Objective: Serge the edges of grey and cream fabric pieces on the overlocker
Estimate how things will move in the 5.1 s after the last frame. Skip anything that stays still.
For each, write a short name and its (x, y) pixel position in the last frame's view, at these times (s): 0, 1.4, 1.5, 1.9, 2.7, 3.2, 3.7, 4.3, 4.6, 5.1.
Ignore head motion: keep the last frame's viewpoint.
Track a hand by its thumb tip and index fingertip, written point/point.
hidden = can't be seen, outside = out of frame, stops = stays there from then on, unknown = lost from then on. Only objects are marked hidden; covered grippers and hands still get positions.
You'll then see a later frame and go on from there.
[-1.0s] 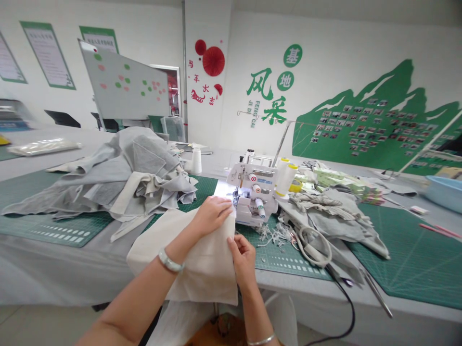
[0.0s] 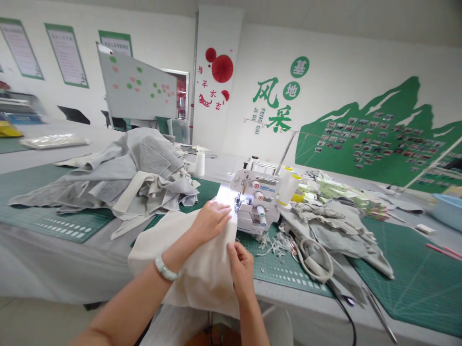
cream fabric piece: (199, 264) (200, 259) (199, 259) (200, 255) (201, 257) (199, 250) (200, 247) (201, 243) stops
right hand: (229, 245)/(226, 255) (225, 236)/(224, 245) (225, 235)/(224, 244) (224, 235)/(224, 243) (225, 232)/(224, 238) (226, 230)/(225, 239) (228, 227)/(225, 236) stops

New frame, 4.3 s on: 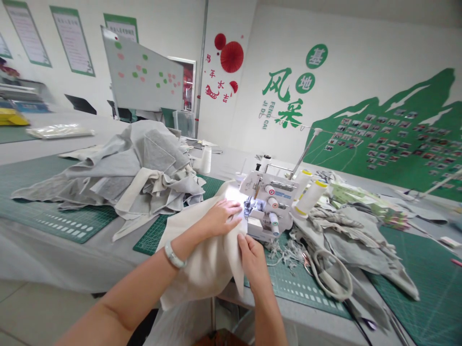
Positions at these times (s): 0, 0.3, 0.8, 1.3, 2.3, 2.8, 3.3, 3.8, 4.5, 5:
cream fabric piece: (208, 253) (207, 253) (205, 252) (193, 228) (195, 229) (206, 249) (208, 242) (209, 238) (211, 237) (212, 235)
left hand: (241, 219)/(244, 211) (241, 218)/(244, 213) (240, 221)/(244, 215) (241, 219)/(244, 219) (240, 225)/(246, 223) (239, 219)/(246, 220) (240, 217)/(245, 214) (240, 213)/(245, 210) (241, 208)/(244, 208) (239, 205)/(242, 204)
right hand: (239, 233)/(236, 248) (238, 233)/(236, 247) (238, 233)/(236, 247) (238, 233)/(234, 246) (239, 232)/(233, 245) (247, 234)/(244, 235) (242, 255)/(238, 251) (242, 266)/(237, 262) stops

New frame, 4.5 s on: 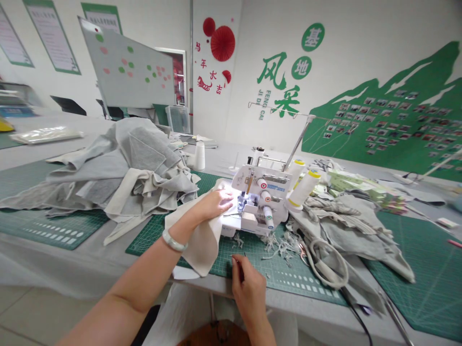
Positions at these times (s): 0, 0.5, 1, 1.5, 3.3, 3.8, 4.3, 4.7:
cream fabric piece: (204, 235) (205, 233) (189, 221) (199, 232) (200, 262) (200, 262) (197, 262) (195, 271)
left hand: (233, 204)/(237, 203) (232, 201)/(235, 200) (223, 219)/(223, 200) (170, 246)/(178, 245) (251, 168)/(247, 173) (242, 159)/(241, 170) (237, 219)/(241, 215) (232, 227)/(239, 223)
right hand: (236, 261)/(231, 259) (236, 262)/(231, 259) (217, 257)/(226, 240) (205, 264)/(200, 262) (231, 247)/(221, 251) (230, 247)/(223, 254) (228, 250)/(220, 257) (221, 264)/(214, 275)

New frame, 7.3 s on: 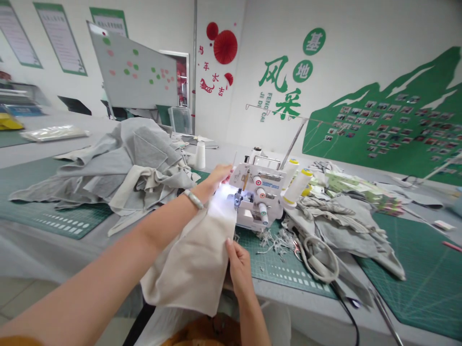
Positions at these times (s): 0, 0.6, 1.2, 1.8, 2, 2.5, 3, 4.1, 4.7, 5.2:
left hand: (237, 168)/(235, 174) (230, 211)/(236, 209) (230, 210)/(235, 210) (228, 210)/(234, 211) (228, 210)/(234, 211) (229, 211)/(234, 211) (229, 211)/(235, 211) (229, 219)/(234, 213) stops

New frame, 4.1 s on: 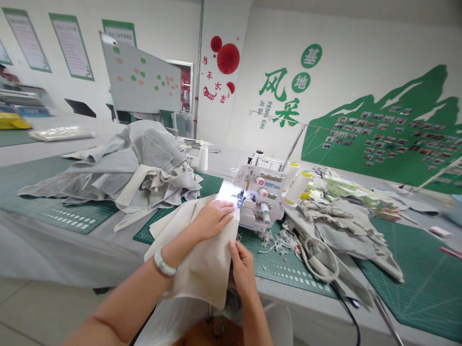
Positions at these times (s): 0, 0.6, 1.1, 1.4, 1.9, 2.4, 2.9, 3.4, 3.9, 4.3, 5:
cream fabric piece: (202, 255) (202, 252) (203, 251) (201, 255) (188, 233) (188, 231) (188, 228) (187, 229) (187, 226) (187, 225) (187, 221)
right hand: (230, 243)/(230, 257) (230, 243)/(227, 256) (230, 243)/(226, 255) (227, 244)/(225, 255) (225, 244)/(222, 255) (225, 245)/(219, 253) (225, 245)/(221, 254) (224, 244)/(219, 253) (225, 243)/(218, 255) (226, 242)/(219, 255) (224, 236)/(217, 248)

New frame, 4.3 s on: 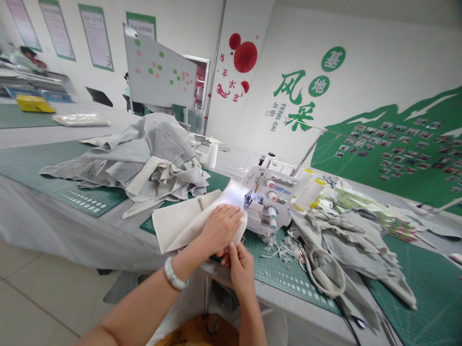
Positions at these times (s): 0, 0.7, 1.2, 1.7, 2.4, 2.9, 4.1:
cream fabric piece: (193, 220) (193, 216) (192, 215) (191, 211) (192, 208) (189, 208) (187, 212)
left hand: (241, 222)/(245, 217) (236, 218)/(243, 216) (239, 216)/(241, 215) (238, 212)/(241, 211) (239, 208)/(242, 204) (239, 205)/(242, 202) (234, 203)/(234, 204)
right hand: (230, 242)/(222, 253) (230, 235)/(221, 246) (234, 230)/(227, 238) (236, 239)/(230, 242) stops

